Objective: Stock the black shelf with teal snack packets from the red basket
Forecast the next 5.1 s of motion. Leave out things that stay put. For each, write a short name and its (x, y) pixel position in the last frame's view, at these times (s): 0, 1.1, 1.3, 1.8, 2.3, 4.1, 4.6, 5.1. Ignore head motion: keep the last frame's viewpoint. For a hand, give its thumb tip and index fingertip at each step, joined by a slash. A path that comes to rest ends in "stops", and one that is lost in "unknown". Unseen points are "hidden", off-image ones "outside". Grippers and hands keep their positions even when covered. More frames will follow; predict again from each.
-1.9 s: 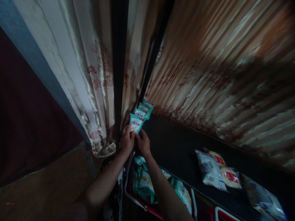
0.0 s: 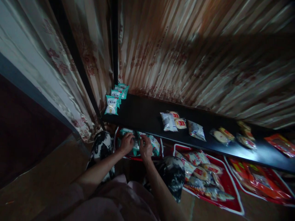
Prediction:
teal snack packet: hidden (137, 141) (134, 143) (134, 146) (134, 148) (130, 146) stops
left hand: (131, 140)/(135, 138) (138, 142)/(136, 143) (135, 145)/(134, 146) (135, 146)/(133, 147) (134, 147)/(134, 147) (127, 140)/(126, 143) (127, 142)/(126, 142) (128, 142)/(129, 144)
right hand: (142, 140)/(139, 136) (145, 147)/(142, 145) (142, 148)/(141, 143) (140, 147)/(139, 145) (140, 147)/(137, 147) (133, 153)/(136, 146) stops

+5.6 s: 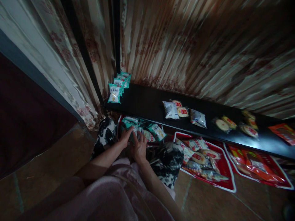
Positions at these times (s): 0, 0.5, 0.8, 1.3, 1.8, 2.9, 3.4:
right hand: (134, 141)/(133, 132) (132, 141)/(132, 134) (138, 137)/(140, 132) (140, 137)/(141, 134) (141, 136)/(141, 133) (141, 139)/(138, 135) (139, 137)/(139, 134)

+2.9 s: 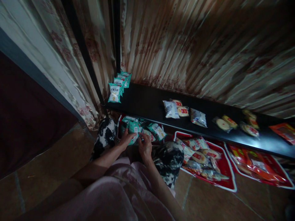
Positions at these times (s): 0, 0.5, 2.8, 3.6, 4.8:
teal snack packet: (134, 132) (134, 131) (136, 130) (137, 116) (144, 92)
left hand: (136, 134)/(133, 130) (134, 130)/(133, 130) (132, 130)/(130, 126) (132, 118)/(131, 114) (140, 94)/(138, 93)

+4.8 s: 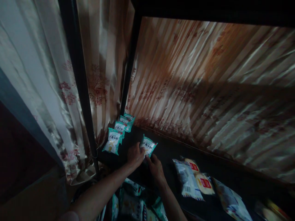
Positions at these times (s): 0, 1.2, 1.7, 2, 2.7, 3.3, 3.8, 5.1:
teal snack packet: (147, 147) (141, 131) (137, 127) (136, 127) (136, 128) stops
teal snack packet: (160, 210) hidden hidden hidden hidden hidden hidden (156, 217)
left hand: (142, 148)/(139, 143) (137, 139)/(137, 133) (134, 136)/(133, 130) (133, 137)/(133, 131) (133, 138)/(133, 132) (134, 140)/(136, 134) (138, 157)/(142, 152) outside
right hand: (146, 155)/(146, 156) (142, 134)/(142, 134) (139, 131)/(139, 130) (139, 131)/(139, 131) (138, 134)/(140, 131) (141, 136)/(142, 134) (142, 151)/(138, 148) outside

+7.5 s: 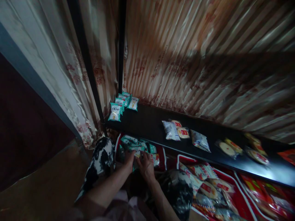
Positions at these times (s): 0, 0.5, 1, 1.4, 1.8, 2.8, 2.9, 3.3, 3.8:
teal snack packet: (138, 153) (138, 159) (137, 153) (137, 146) (138, 143) (140, 146) (139, 146) (138, 148) (136, 151)
left hand: (134, 151)/(133, 151) (136, 151)/(135, 151) (136, 145)/(135, 146) (138, 141)/(135, 143) (136, 138)/(135, 141) (135, 142)/(136, 145) (136, 142)/(137, 144) (137, 141)/(136, 141) (134, 142)/(136, 145)

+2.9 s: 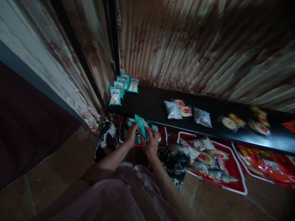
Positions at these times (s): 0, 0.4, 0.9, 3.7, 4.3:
teal snack packet: (141, 126) (140, 128) (139, 131) (141, 119) (137, 110)
left hand: (138, 123)/(139, 125) (139, 122)/(138, 122) (136, 123)/(138, 126) (138, 123)/(135, 119) (134, 114)/(132, 110)
right hand: (143, 135)/(145, 127) (138, 142)/(139, 132) (137, 144)/(136, 137) (143, 125)/(144, 122) (139, 114)/(139, 117)

